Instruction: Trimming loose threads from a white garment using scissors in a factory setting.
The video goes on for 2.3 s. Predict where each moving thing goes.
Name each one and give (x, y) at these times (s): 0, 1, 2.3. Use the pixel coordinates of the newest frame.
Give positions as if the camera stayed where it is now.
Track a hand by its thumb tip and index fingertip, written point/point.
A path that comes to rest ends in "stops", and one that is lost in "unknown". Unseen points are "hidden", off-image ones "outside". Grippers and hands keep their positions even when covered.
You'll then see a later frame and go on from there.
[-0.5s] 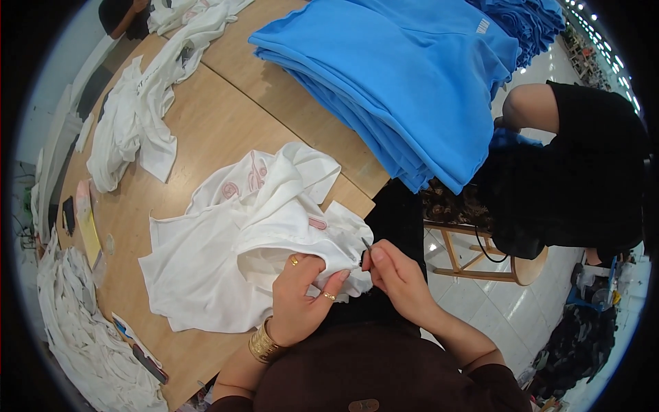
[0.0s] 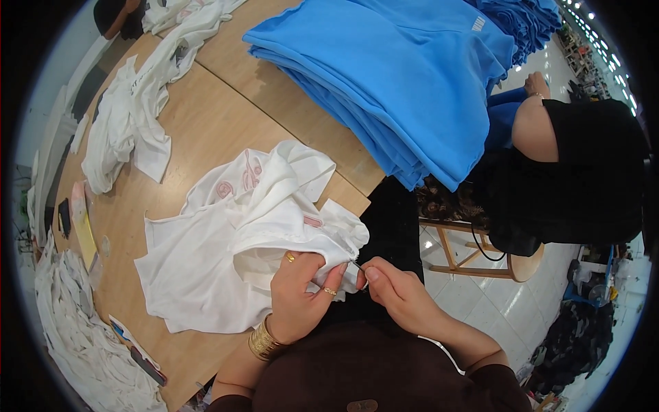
small thread snips: (361, 272) (383, 269) (374, 268)
right hand: (367, 273)/(363, 284) (363, 265)/(360, 251) (353, 266)/(352, 251)

